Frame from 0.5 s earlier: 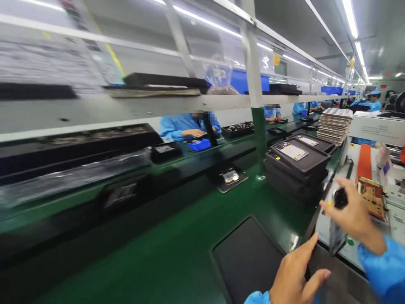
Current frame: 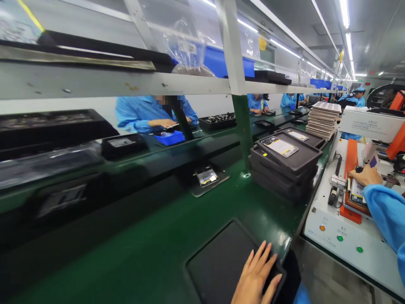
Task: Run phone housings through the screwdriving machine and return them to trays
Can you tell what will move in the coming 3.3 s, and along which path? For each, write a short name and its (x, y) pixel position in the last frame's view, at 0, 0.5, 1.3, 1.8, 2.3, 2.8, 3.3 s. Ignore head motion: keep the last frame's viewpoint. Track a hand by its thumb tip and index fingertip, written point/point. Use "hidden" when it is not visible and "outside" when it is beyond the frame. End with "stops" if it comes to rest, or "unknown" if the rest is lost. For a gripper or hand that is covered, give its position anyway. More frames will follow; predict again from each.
black foam tray: (231, 269) (231, 269) (231, 269) (231, 269) (253, 277) (244, 239) (244, 239)
black foam tray: (208, 181) (208, 181) (208, 181) (208, 181) (208, 181) (208, 181) (181, 195)
phone housing with yellow tab: (207, 177) (207, 177) (207, 177) (207, 177) (207, 177) (207, 177) (180, 189)
left hand: (278, 277)/(279, 255) (276, 277)/(280, 255) (277, 276)/(280, 254) (277, 275)/(280, 254) (233, 278)/(234, 254) (164, 222)/(164, 225) (154, 204)/(156, 208)
right hand: (350, 171)/(364, 169) (352, 173)/(358, 176) (361, 248)/(365, 262) (362, 250)/(363, 259) (281, 272)/(287, 256) (265, 227)/(269, 228) (260, 224)/(263, 227)

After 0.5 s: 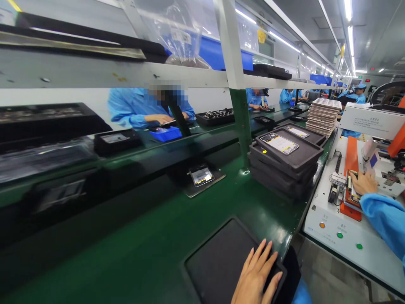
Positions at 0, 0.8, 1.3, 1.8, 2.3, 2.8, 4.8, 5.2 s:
black foam tray: (229, 266) (229, 266) (229, 266) (254, 275) (244, 237) stops
black foam tray: (202, 180) (202, 180) (202, 180) (202, 180) (202, 180) (179, 192) (224, 259) (232, 235)
phone housing with yellow tab: (201, 176) (201, 176) (201, 176) (201, 176) (201, 176) (177, 187) (237, 243) (232, 230)
left hand: (278, 275)/(281, 253) (278, 274)/(281, 252) (278, 273)/(281, 252) (233, 277)/(234, 252) (162, 220)/(162, 224) (151, 202)/(153, 206) (238, 277)/(219, 253) (229, 264)/(218, 246)
right hand: (353, 171)/(359, 174) (361, 245)/(365, 259) (362, 247)/(363, 256) (282, 269)/(288, 254) (265, 225)/(270, 225) (260, 222)/(263, 224) unknown

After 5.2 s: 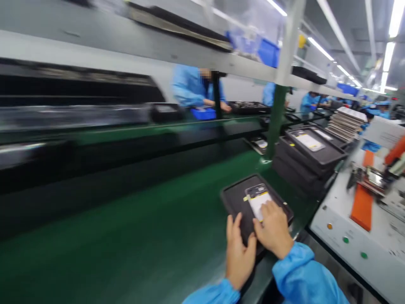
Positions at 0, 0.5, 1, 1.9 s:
phone housing with yellow tab: (261, 203) (285, 190) (290, 238) (304, 251)
left hand: (251, 231)/(244, 214) (260, 224)/(243, 210) (291, 232)/(287, 233) (295, 233)/(314, 242)
right hand: (258, 219)/(262, 207) (284, 198)/(282, 208) (297, 255)/(288, 255) (316, 273)/(304, 280)

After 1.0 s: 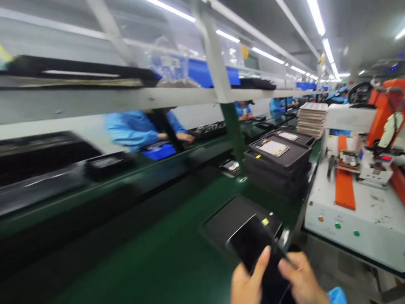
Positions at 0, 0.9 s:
phone housing with yellow tab: (261, 258) (292, 259)
left hand: (267, 248)/(270, 248) (280, 243)/(303, 242)
right hand: (281, 267)/(276, 269) (306, 274)/(299, 286)

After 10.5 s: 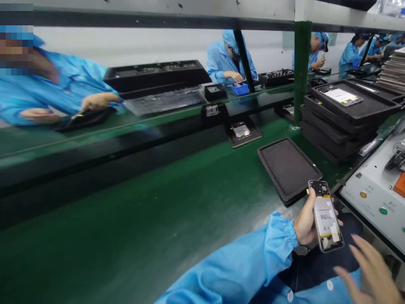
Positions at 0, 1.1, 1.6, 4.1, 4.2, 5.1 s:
phone housing with yellow tab: (325, 215) (288, 167) (284, 168) hidden hidden hidden
black foam tray: (243, 134) (243, 134) (243, 134) (209, 143) (212, 144) (264, 162)
phone housing with yellow tab: (242, 131) (242, 131) (242, 131) (218, 142) (228, 146) (286, 171)
left hand: (309, 188)/(335, 203) (269, 179)/(269, 180) (255, 181)/(258, 168) (193, 140)/(197, 143) unknown
right hand: (334, 270)/(342, 243) (310, 173)/(319, 165) (304, 178)/(308, 179) (254, 222)/(266, 214) (251, 220)/(264, 210) (277, 187)/(283, 180)

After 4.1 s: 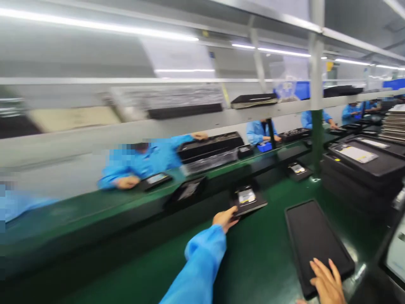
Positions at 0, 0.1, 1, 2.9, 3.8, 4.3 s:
phone housing with yellow tab: hidden hidden hidden hidden (339, 206) (316, 207)
black foam tray: (249, 201) (254, 203) (315, 223) stops
phone housing with yellow tab: (246, 196) (255, 200) (317, 231) hidden (340, 263) (331, 246)
right hand: (292, 303)/(304, 290) (290, 300)/(301, 284) (312, 248)/(317, 240) unknown

